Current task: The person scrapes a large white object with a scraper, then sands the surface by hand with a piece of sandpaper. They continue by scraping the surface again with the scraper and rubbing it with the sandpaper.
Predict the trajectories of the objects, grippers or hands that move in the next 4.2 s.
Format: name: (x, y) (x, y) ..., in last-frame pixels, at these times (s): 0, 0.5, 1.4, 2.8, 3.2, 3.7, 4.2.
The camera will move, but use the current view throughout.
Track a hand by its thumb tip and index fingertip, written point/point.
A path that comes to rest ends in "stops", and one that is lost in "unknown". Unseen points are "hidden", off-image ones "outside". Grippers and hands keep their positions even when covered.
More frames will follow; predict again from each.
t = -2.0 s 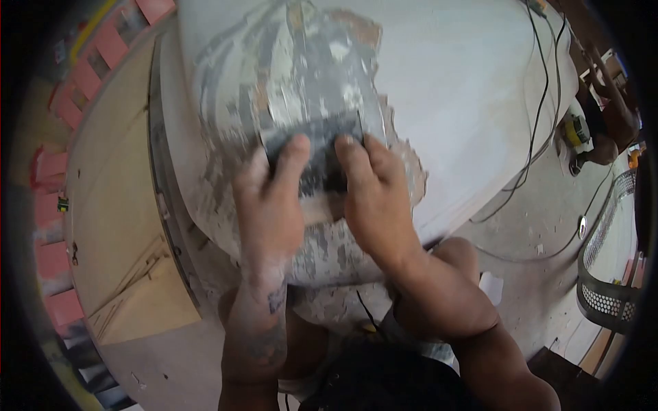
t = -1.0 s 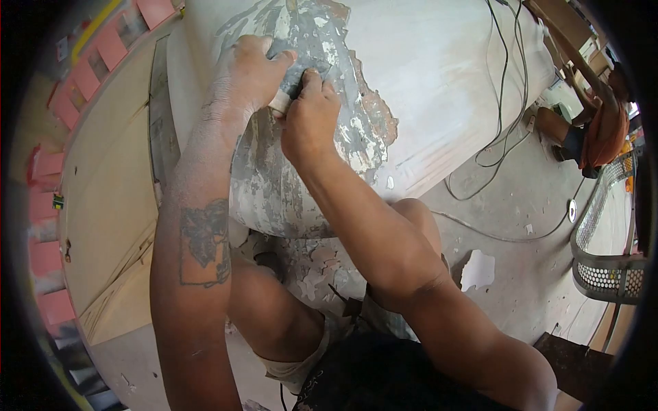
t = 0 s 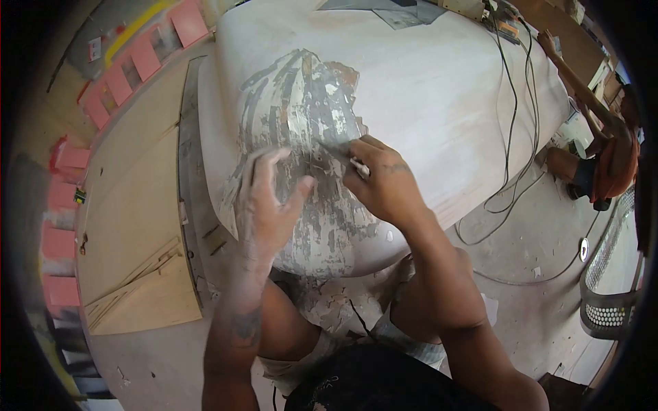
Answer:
wide metal scraper with wooden grip: (341, 157) (304, 50) (307, 48) (310, 49) (305, 59) (305, 62) (306, 78)
left hand: (302, 173)/(284, 151) (304, 64)/(285, 68) (310, 63)/(284, 72) (313, 56)/(280, 78) (305, 75)/(281, 87) (311, 73)/(290, 81) (311, 89)/(290, 96)
right hand: (346, 171)/(347, 158) (323, 71)/(334, 70) (320, 64)/(345, 71) (323, 64)/(339, 67) (321, 71)/(343, 66) (319, 72)/(333, 69) (326, 87)/(335, 75)

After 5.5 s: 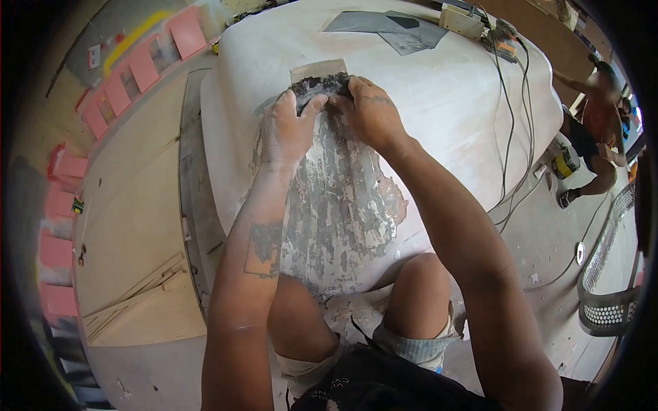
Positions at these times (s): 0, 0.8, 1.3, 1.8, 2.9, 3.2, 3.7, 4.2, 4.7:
wide metal scraper with wooden grip: (321, 84) (316, 81) (321, 89) (313, 81) (307, 88) (309, 99) (312, 92) (316, 89) (311, 96)
left hand: (326, 96)/(302, 99) (320, 93)/(297, 96) (327, 104)/(297, 106) (318, 98)/(289, 98) (312, 105)/(287, 110) (314, 115)/(291, 122) (316, 107)/(290, 114) (319, 104)/(289, 110) (315, 110)/(288, 114)
right hand: (339, 100)/(349, 94) (330, 98)/(349, 91) (332, 104)/(354, 97) (326, 98)/(345, 91) (324, 105)/(343, 97) (325, 114)/(345, 107) (326, 108)/(348, 103) (330, 104)/(350, 101) (327, 111)/(347, 108)

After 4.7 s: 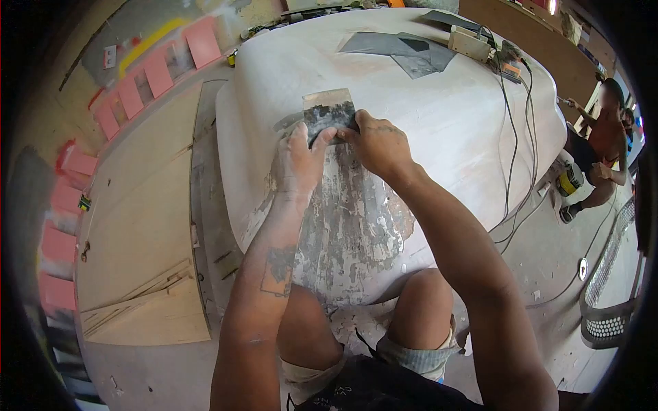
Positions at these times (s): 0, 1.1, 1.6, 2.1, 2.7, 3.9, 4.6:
wide metal scraper with wooden grip: (329, 115) (322, 120) (325, 130) (330, 140) (332, 129) (349, 144) (357, 145)
left hand: (333, 129)/(306, 131) (326, 134)/(303, 145) (328, 147)/(306, 155) (332, 155)/(311, 163) (334, 144)/(309, 153) (349, 160)/(324, 169) (356, 158)/(329, 165)
right hand: (343, 131)/(362, 128) (337, 133)/(355, 125) (340, 147)/(358, 137) (344, 156)/(364, 150) (347, 143)/(365, 140) (361, 160)/(376, 158) (366, 160)/(382, 156)

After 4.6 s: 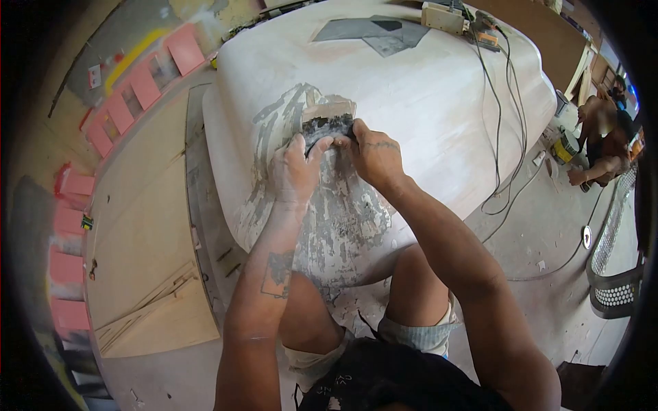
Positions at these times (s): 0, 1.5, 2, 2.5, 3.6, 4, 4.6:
wide metal scraper with wooden grip: (329, 125) (331, 155) (328, 155) (360, 213) (370, 144) (372, 131) (373, 145)
left hand: (329, 138)/(305, 148) (334, 164)/(314, 174) (329, 166)/(311, 176) (353, 218)/(333, 213) (296, 126)/(282, 107) stops
right hand: (340, 139)/(356, 134) (344, 162)/(359, 159) (341, 164)/(356, 158) (370, 231)/(368, 220) (377, 132)/(375, 135) (378, 143)/(370, 119) (380, 155)/(374, 133)

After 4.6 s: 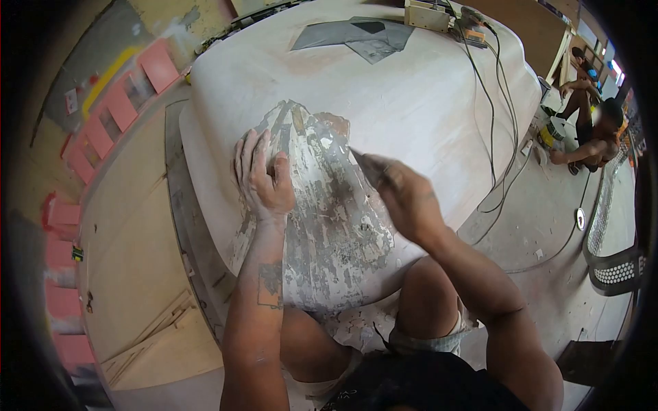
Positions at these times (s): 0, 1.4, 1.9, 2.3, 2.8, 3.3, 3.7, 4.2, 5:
wide metal scraper with wooden grip: (374, 170) (360, 156) (376, 146) (367, 147) (369, 146) (378, 178) (365, 291) (343, 242) (301, 298)
left hand: (281, 154)/(267, 132) (278, 157)/(269, 135) (278, 155)/(268, 133) (276, 156)/(269, 134) (275, 156)/(268, 133) (275, 154)/(269, 132) (310, 191)/(278, 163) (344, 317)/(337, 300) (241, 264)/(244, 251)
right hand: (382, 181)/(374, 156) (366, 151)/(355, 135) (379, 140)/(367, 125) (375, 141)/(360, 123) (376, 139)/(364, 124) (385, 188)/(371, 170) (372, 308)/(359, 290) (354, 250)/(340, 241) (322, 310)/(304, 298)

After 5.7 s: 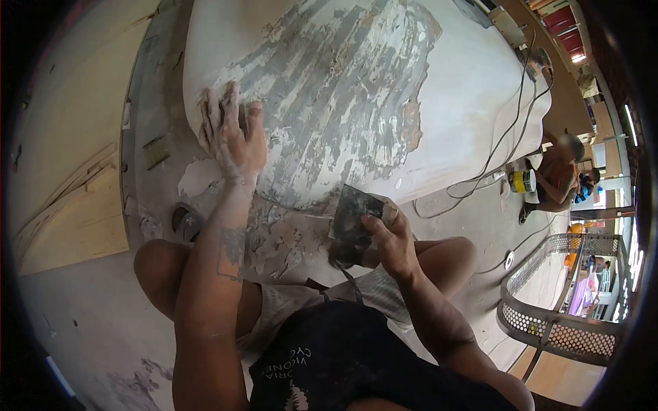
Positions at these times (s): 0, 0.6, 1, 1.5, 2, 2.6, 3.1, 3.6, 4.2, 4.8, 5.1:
wide metal scraper with wooden grip: (360, 217) (358, 183) (346, 171) (356, 167) (324, 96) (243, 129) (252, 161) (286, 193) (321, 134) (320, 134) (314, 135)
left hand: (259, 104)/(233, 84) (257, 106)/(236, 83) (256, 108)/(236, 84) (255, 107)/(233, 84) (250, 109)/(231, 86) (92, 123)/(91, 106) (83, 138)/(82, 124) (109, 131)/(103, 117) (119, 114)/(113, 99) (127, 116)/(123, 101) (130, 118)/(125, 102)
right hand: (367, 217)/(360, 205) (367, 180)/(366, 160) (358, 169)/(356, 149) (366, 164)/(364, 137) (327, 101)/(321, 76) (246, 123)/(248, 118) (264, 168)/(248, 162) (303, 206)/(273, 190) (311, 130)/(316, 122) (320, 120)/(316, 102) (312, 122)/(309, 109)

